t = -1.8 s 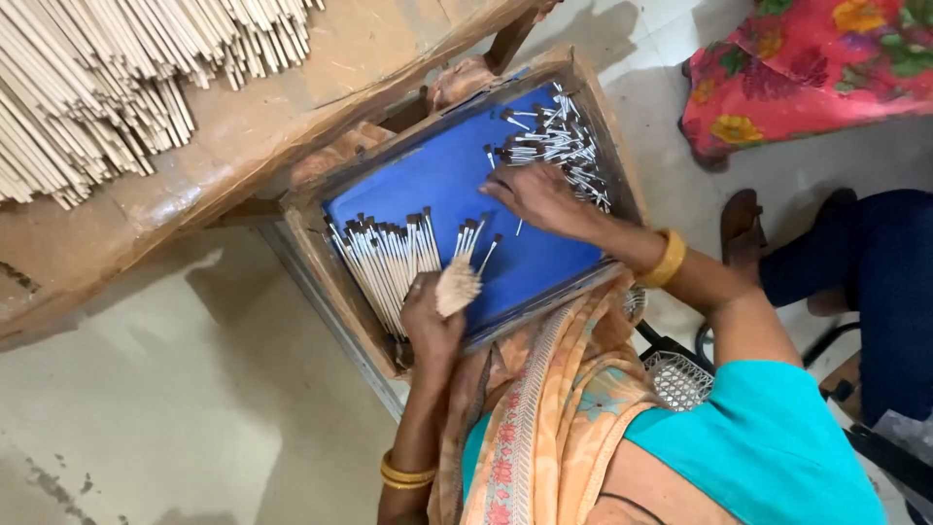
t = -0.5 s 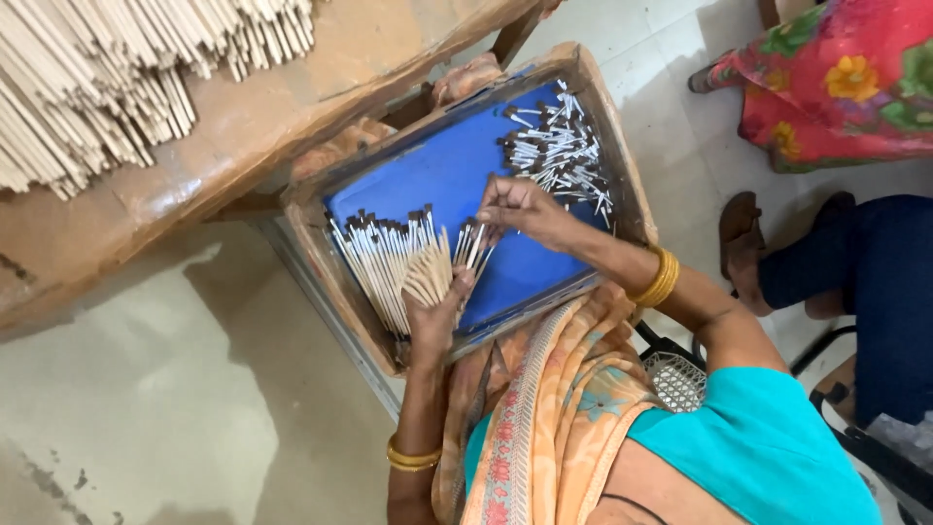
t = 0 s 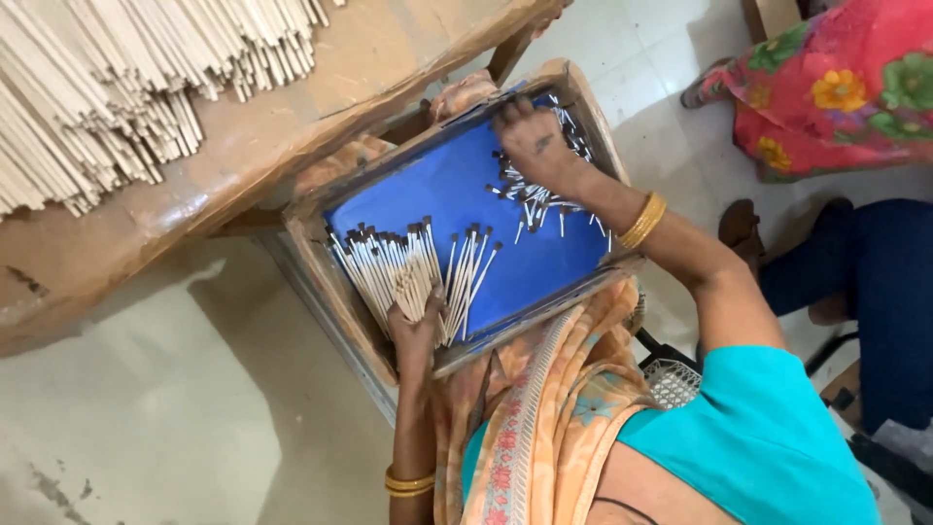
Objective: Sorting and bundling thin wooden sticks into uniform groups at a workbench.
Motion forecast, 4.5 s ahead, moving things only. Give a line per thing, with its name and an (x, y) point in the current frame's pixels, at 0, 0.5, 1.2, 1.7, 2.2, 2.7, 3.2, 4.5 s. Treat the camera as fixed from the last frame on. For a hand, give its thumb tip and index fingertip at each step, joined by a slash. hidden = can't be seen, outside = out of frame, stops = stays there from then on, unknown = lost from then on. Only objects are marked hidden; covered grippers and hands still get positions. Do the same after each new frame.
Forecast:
bundle of wooden sticks: (414, 290) (420, 292) (467, 300) (440, 318) (411, 304) (409, 285) (416, 277) (437, 276)
wooden brush handle: hidden (457, 268) (473, 251) (481, 276) hidden hidden hidden hidden
brush tip with metal ferrule: hidden hidden hidden (518, 151) (504, 171) hidden hidden hidden
left hand: (440, 290)/(438, 283) (445, 278)/(449, 267) (475, 284)/(466, 275) (476, 304)/(471, 297) (440, 287)/(433, 278) (441, 279)/(434, 269) (434, 275)/(403, 274) (466, 270)/(468, 261)
right hand: (512, 136)/(504, 116) (477, 197)/(471, 200) (484, 213)/(483, 206) (555, 128)/(525, 140) (514, 159)/(495, 161) (328, 144)/(336, 138) (113, 14)/outside (500, 196)/(499, 198)

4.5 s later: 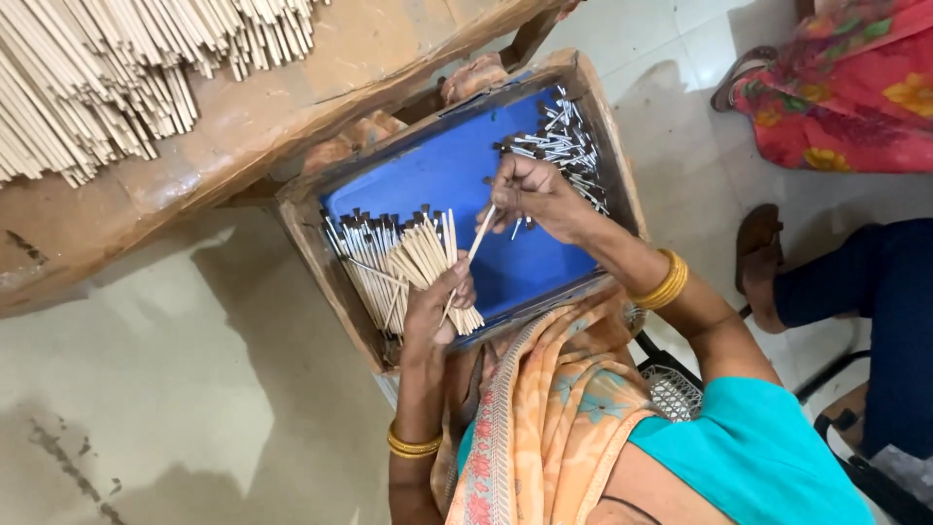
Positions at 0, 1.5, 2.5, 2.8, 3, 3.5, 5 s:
bundle of wooden sticks: (433, 268) (441, 267) (439, 265) (447, 264) (468, 280) (417, 283) (472, 271)
wooden brush handle: hidden hidden (473, 259) (487, 250) (488, 246) (473, 265) hidden
left hand: (462, 265)/(465, 255) (469, 264)/(471, 254) (467, 264)/(472, 252) (482, 262)/(479, 255) (469, 282)/(468, 272) (440, 284)/(429, 278) (471, 286)/(469, 268)
right hand: (498, 191)/(498, 194) (500, 197)/(502, 196) (504, 183)/(502, 181) (505, 204)/(505, 203) (498, 215)/(501, 218) (538, 153)/(519, 135) (541, 141)/(531, 128)

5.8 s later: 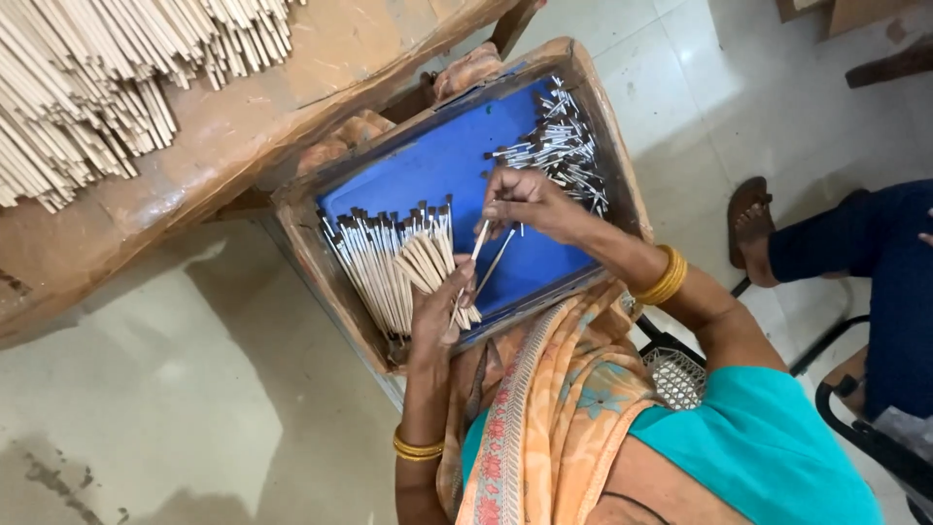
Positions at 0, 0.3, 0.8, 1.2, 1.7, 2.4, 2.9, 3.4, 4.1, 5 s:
bundle of wooden sticks: (433, 271) (444, 287) (417, 275) (437, 269) (450, 272) (411, 282) (409, 278) (430, 277) (476, 281) (437, 270)
wooden brush handle: hidden hidden hidden hidden hidden hidden (442, 266) (471, 261) (480, 246) hidden
left hand: (468, 266)/(468, 258) (453, 289)/(452, 278) (450, 273)/(447, 265) (472, 268)/(468, 253) (476, 270)/(469, 263) (435, 288)/(432, 284) (438, 271)/(439, 258) (470, 271)/(466, 259) (467, 281)/(468, 266) (463, 264)/(470, 249)
right hand: (491, 205)/(491, 206) (500, 191)/(491, 185) (497, 153)/(497, 145) (497, 191)/(495, 189) (486, 213)/(488, 208) (526, 152)/(513, 137) (472, 188)/(469, 186) (490, 201)/(489, 203) (488, 214)/(487, 218) (493, 178)/(491, 181)

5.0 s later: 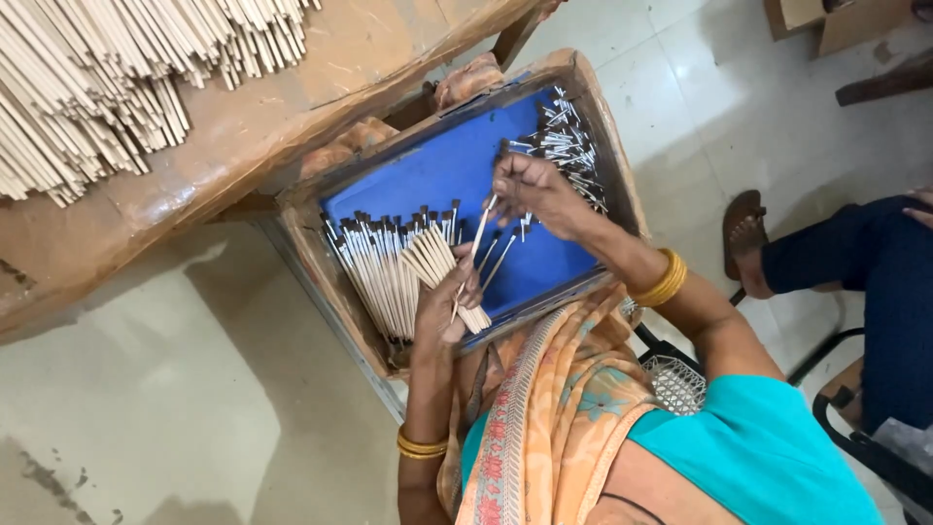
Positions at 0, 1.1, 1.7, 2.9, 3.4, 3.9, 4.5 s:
bundle of wooden sticks: (439, 270) (421, 277) (456, 275) (440, 268) (454, 281) (414, 275) (460, 287)
left hand: (466, 264)/(473, 250) (445, 279)/(443, 267) (475, 273)/(475, 261) (472, 268)/(473, 259) (440, 293)/(437, 276) (447, 272)/(447, 252) (451, 289)/(453, 273)
right hand: (498, 180)/(495, 183) (510, 183)/(510, 173) (495, 219)/(499, 219) (498, 196)/(497, 199) (481, 200)/(495, 191) (470, 198)/(470, 194) (481, 219)/(486, 217)

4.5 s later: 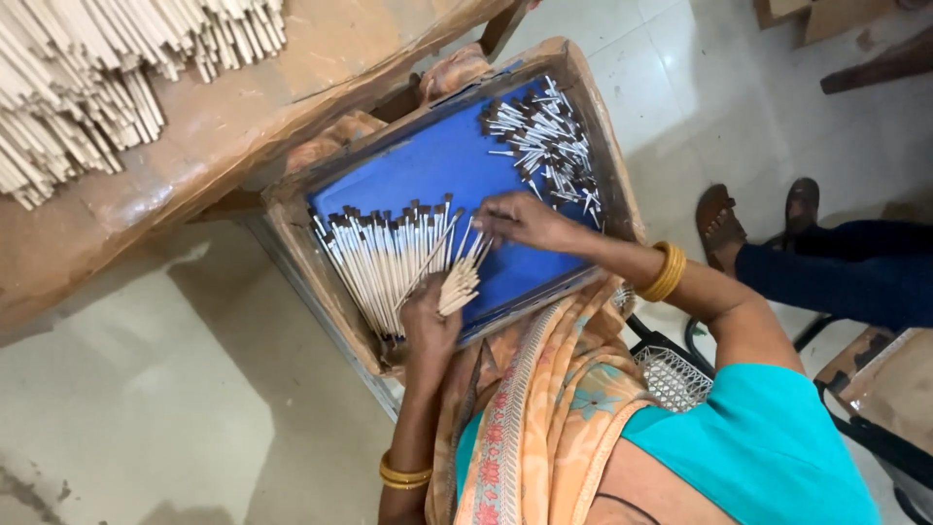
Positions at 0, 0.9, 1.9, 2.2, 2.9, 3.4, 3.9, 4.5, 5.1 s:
bundle of wooden sticks: (458, 287) (426, 278) (430, 266) (433, 271) (416, 285) (430, 274) (452, 290) (410, 268) (417, 266)
left hand: (448, 289)/(450, 273) (460, 274)/(459, 259) (460, 266)/(466, 251) (462, 269)/(469, 255) (437, 289)/(439, 276) (462, 274)/(464, 261) (461, 301)/(461, 280) (430, 274)/(429, 262) (451, 263)/(450, 248)
right hand: (478, 218)/(483, 216) (489, 203)/(489, 206) (488, 189)/(485, 185) (491, 205)/(491, 205) (490, 159)/(485, 146) (485, 209)/(487, 211) (512, 146)/(504, 126) (506, 150)/(495, 137) (492, 157)/(491, 147)

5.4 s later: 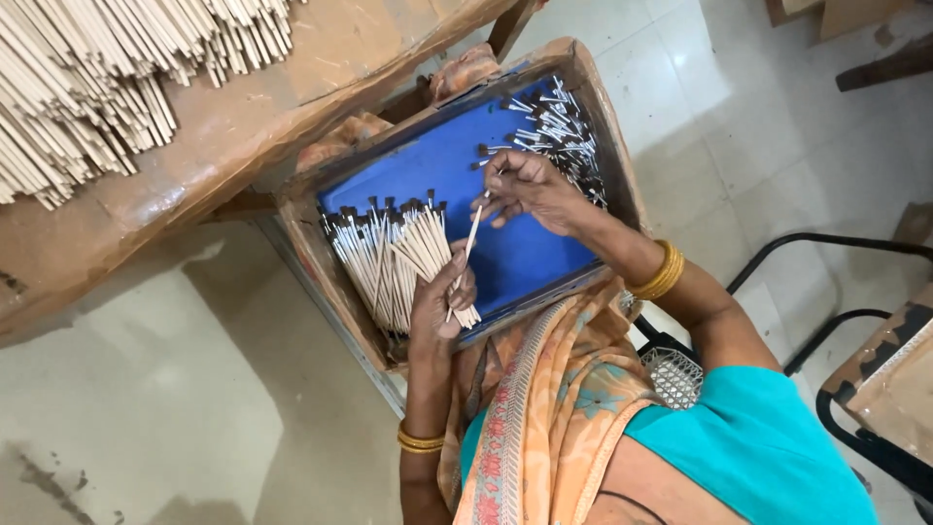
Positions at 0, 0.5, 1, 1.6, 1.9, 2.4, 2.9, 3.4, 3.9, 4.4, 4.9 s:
bundle of wooden sticks: (432, 258) (468, 272) (422, 274) (430, 274) (453, 276) (419, 264) (439, 261) (429, 278) (417, 276) (426, 271) (417, 281)
wooden brush handle: hidden hidden hidden hidden hidden (452, 240) (479, 237) (461, 255) hidden hidden hidden
left hand: (459, 257)/(467, 244) (475, 264)/(468, 253) (444, 278)/(447, 266) (467, 272)/(463, 275) (445, 277)/(445, 266) (451, 257)/(451, 240) (466, 258)/(480, 245) (443, 284)/(440, 267) (451, 272)/(454, 262) (462, 271)/(465, 259) (437, 289)/(440, 289)
right hand: (494, 179)/(488, 181) (482, 210)/(488, 215) (493, 173)/(483, 161) (479, 212)/(483, 214) (491, 186)/(483, 174) (496, 144)/(493, 133) (499, 182)/(498, 184) (476, 204)/(457, 193) (472, 192)/(470, 195) (484, 208)/(487, 206) (516, 126)/(513, 107)

